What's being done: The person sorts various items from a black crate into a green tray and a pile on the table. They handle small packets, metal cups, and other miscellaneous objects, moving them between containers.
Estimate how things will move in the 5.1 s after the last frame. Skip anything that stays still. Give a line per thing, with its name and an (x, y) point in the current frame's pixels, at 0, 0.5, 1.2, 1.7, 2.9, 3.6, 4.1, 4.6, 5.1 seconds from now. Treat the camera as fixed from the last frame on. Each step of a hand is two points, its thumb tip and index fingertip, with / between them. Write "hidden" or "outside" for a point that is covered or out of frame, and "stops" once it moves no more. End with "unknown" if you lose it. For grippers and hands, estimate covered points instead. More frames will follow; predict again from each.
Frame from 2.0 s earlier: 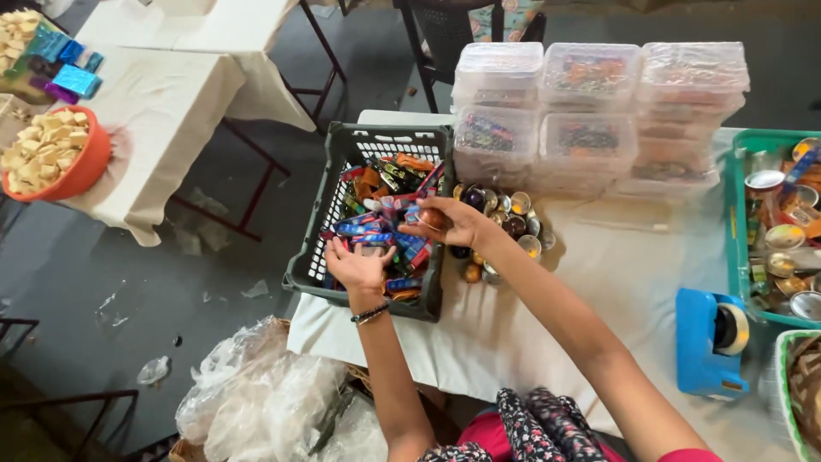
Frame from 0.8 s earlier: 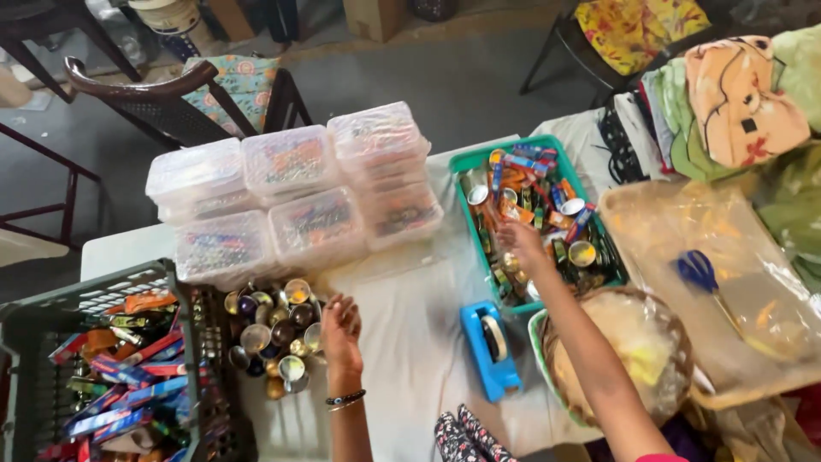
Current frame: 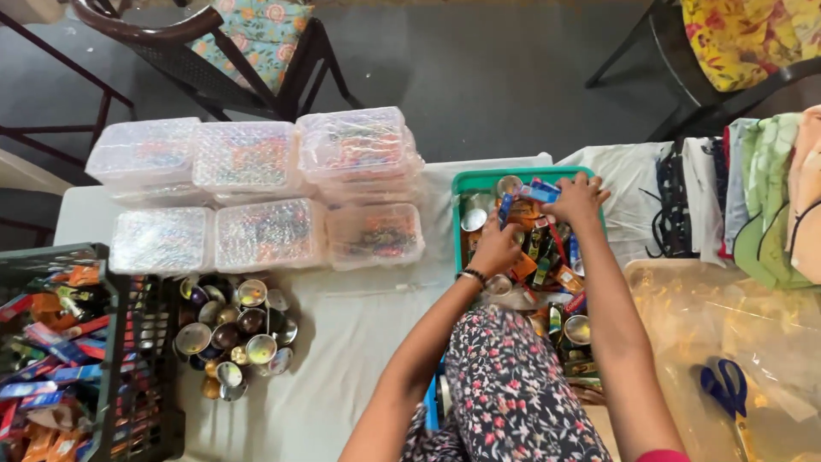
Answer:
bunch of blue toothpaste boxes: (540, 193) (556, 193) (549, 199) (608, 223) (626, 311) (402, 390) outside outside hidden
orange sachets with a blue box: (505, 209) (514, 197) (508, 193) (506, 205) (332, 411) (296, 429) outside (54, 406) hidden
left hand: (517, 242)/(520, 226) (518, 218)/(528, 201) (517, 212)/(517, 206) (525, 220)/(518, 210) (325, 411)/(353, 362) (302, 440)/(301, 375) outside (110, 404)/(58, 426) (533, 297)/(547, 284)
right hand: (539, 208)/(562, 181) (568, 223)/(564, 182) (566, 228)/(564, 199) (634, 219)/(629, 210) (629, 340)/(649, 313) (437, 400)/(426, 395) outside/(24, 407) (409, 353)/(407, 326) (592, 266)/(598, 263)

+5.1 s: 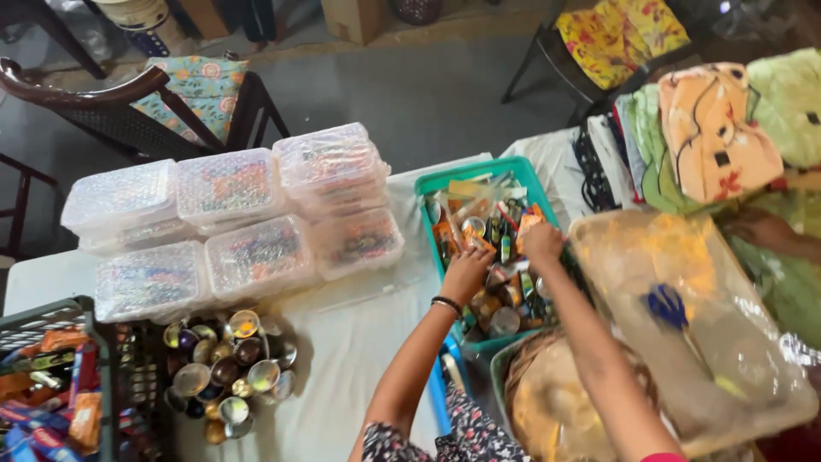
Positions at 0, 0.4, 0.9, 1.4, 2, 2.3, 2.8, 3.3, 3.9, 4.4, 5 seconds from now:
bunch of orange sachets: (477, 246) (463, 244) (441, 217) (435, 234) (444, 238) (406, 294) outside outside outside hidden hidden
orange sachet with dark packets: (529, 226) (515, 225) (527, 243) (532, 209) (501, 232) (488, 229) (497, 247) (484, 257) (50, 443) hidden hidden
left hand: (481, 266)/(490, 253) (481, 257)/(486, 245) (454, 216)/(444, 216) (451, 232)/(448, 233) (448, 227)/(448, 233) (408, 276)/(414, 273) outside outside outside (101, 406)/(13, 421) (464, 285)/(470, 271)
right hand: (524, 234)/(529, 231) (501, 229)/(520, 228) (515, 259)/(527, 246) (513, 220)/(525, 210) (489, 252)/(505, 246) (479, 251)/(494, 234) (492, 251)/(507, 236) (468, 284)/(477, 261) (113, 429)/(126, 394) (422, 336)/(413, 328) (505, 255)/(492, 249)

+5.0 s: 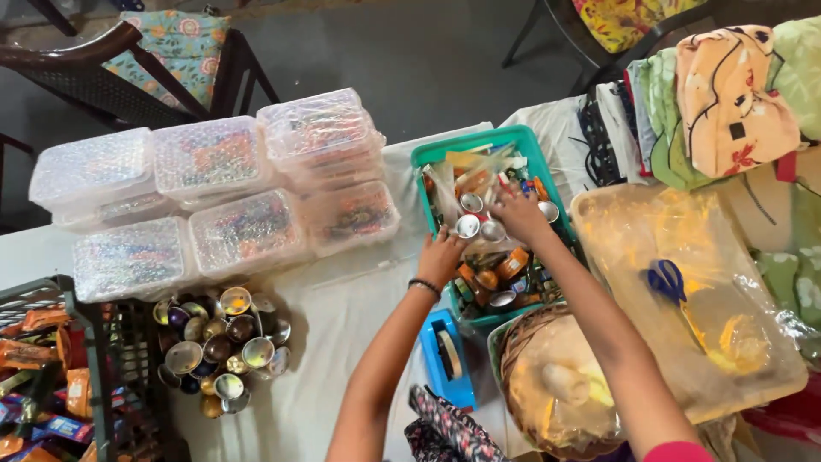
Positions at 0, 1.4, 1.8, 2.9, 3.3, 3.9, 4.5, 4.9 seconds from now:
bunch of dark green packets: hidden (470, 279) (479, 271) (485, 258) (11, 425) outside hidden hidden
bunch of orange packets: hidden (482, 270) (500, 233) (550, 239) (510, 247) (85, 452) hidden hidden
left hand: (455, 253)/(461, 239) (476, 305)/(474, 305) (481, 298)/(476, 299) (470, 270)/(471, 261) (58, 403)/(63, 391) outside (263, 326)/(269, 308) (522, 294)/(507, 273)
right hand: (497, 223)/(485, 216) (481, 279)/(477, 273) (498, 242)/(495, 230) (545, 253)/(548, 238) (512, 265)/(510, 236) (79, 424)/outside (522, 264)/(514, 241) (543, 221)/(539, 218)

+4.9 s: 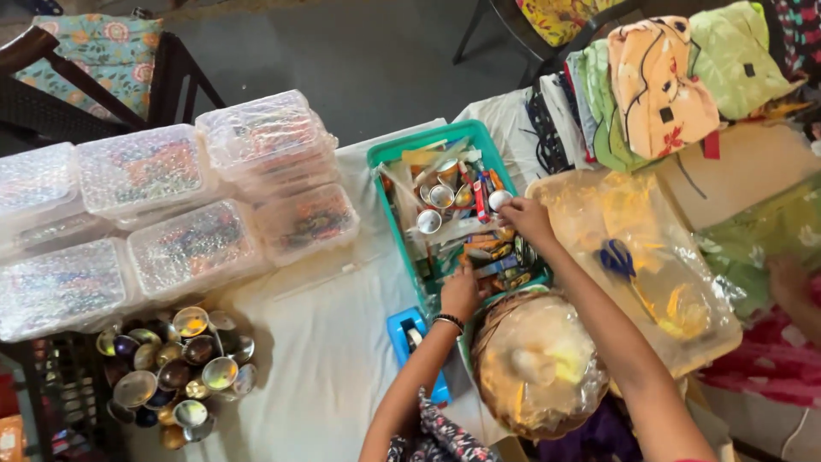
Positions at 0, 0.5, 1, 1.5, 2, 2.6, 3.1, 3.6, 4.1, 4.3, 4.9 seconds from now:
toothpaste box with orange sachets: hidden hidden (481, 256) (496, 233) (507, 278) (504, 274) (514, 273) (501, 231) (191, 401) outside hidden
bunch of dark green sachets: hidden hidden hidden hidden hidden (464, 279) (455, 252) (370, 312) (124, 452) outside hidden
left hand: (486, 289)/(470, 269) (481, 256)/(475, 242) (441, 261)/(432, 244) (435, 273)/(441, 240) (443, 265)/(423, 235) (481, 279)/(476, 266) (465, 264)/(462, 249) (374, 314)/(375, 296) (103, 460)/(125, 422) outside (196, 403)/(187, 389)
right hand: (501, 216)/(498, 213) (481, 246)/(478, 239) (502, 288)/(483, 245) (491, 252)/(488, 235) (534, 293)/(501, 268) (526, 299)/(512, 276) (534, 296)/(520, 274) (498, 263)/(502, 250) (167, 395)/(164, 393) outside (403, 223)/(391, 220)

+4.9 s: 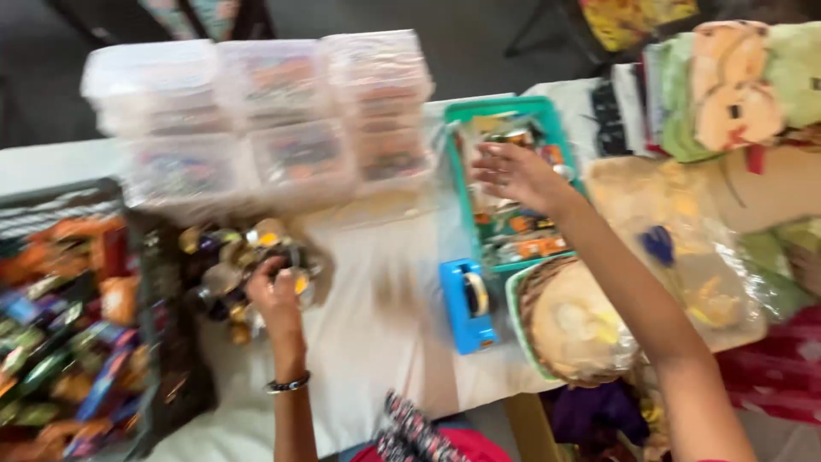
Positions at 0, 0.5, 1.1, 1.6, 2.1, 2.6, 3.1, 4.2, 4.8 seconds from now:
handful of orange sachets: hidden (549, 236) (549, 236) (526, 233) (518, 239) (520, 241) (523, 214) (280, 311) (1, 358)
bunch of dark green and blue packets: hidden (538, 216) (538, 216) (540, 215) (543, 212) (530, 215) (538, 221) (346, 292) (30, 303)
left hand: (288, 272)/(280, 262) (536, 246)/(536, 238) (535, 229)/(534, 224) (533, 245)/(535, 235) (513, 255)/(511, 246) (517, 253)/(511, 233) (523, 215)/(520, 214) (290, 318)/(279, 298) (29, 327)/outside
right hand: (496, 151)/(480, 151) (571, 225)/(561, 225) (583, 228)/(579, 228) (568, 226)/(560, 209) (548, 220)/(547, 203) (546, 229)/(540, 206) (548, 234)/(543, 211) (329, 294)/(327, 292) (235, 262)/(213, 261)

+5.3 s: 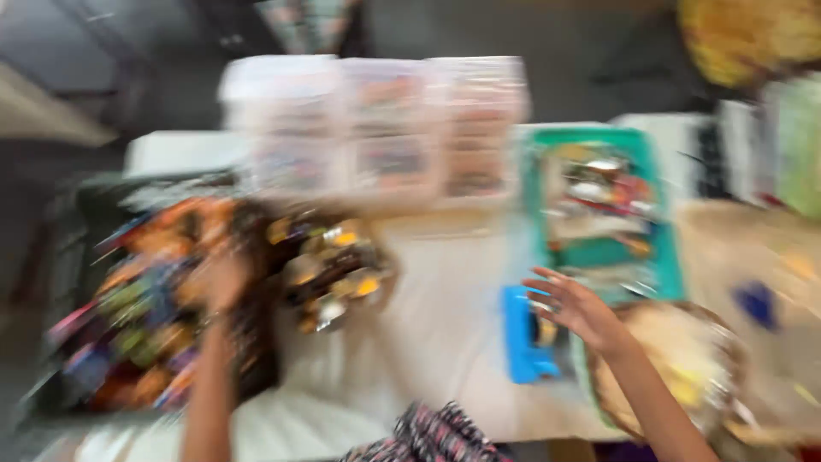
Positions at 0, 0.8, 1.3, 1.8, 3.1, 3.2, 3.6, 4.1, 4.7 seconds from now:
long white wrapped packet: hidden (547, 196) (541, 182) (566, 195) hidden hidden hidden hidden hidden
small stack of orange sachets: hidden hidden hidden (542, 205) (560, 235) (561, 229) (553, 227) (579, 222) (591, 214)
orange sachet: hidden hidden hidden (609, 215) (582, 201) (580, 212) hidden hidden hidden
left hand: (241, 253)/(233, 240) (550, 271)/(549, 261) (546, 265)/(545, 255) (546, 205)/(540, 190) (559, 203)/(564, 193) (552, 199)/(565, 194) (567, 236)/(565, 218) (576, 224)/(578, 217) (595, 230)/(585, 211)
right hand: (559, 282)/(537, 273) (571, 229)/(566, 209) (555, 224)/(548, 218) (601, 224)/(597, 215) (588, 206)/(597, 199) (570, 221)/(576, 207) (635, 189)/(629, 170) (630, 196)/(642, 191) (606, 196)/(621, 184)

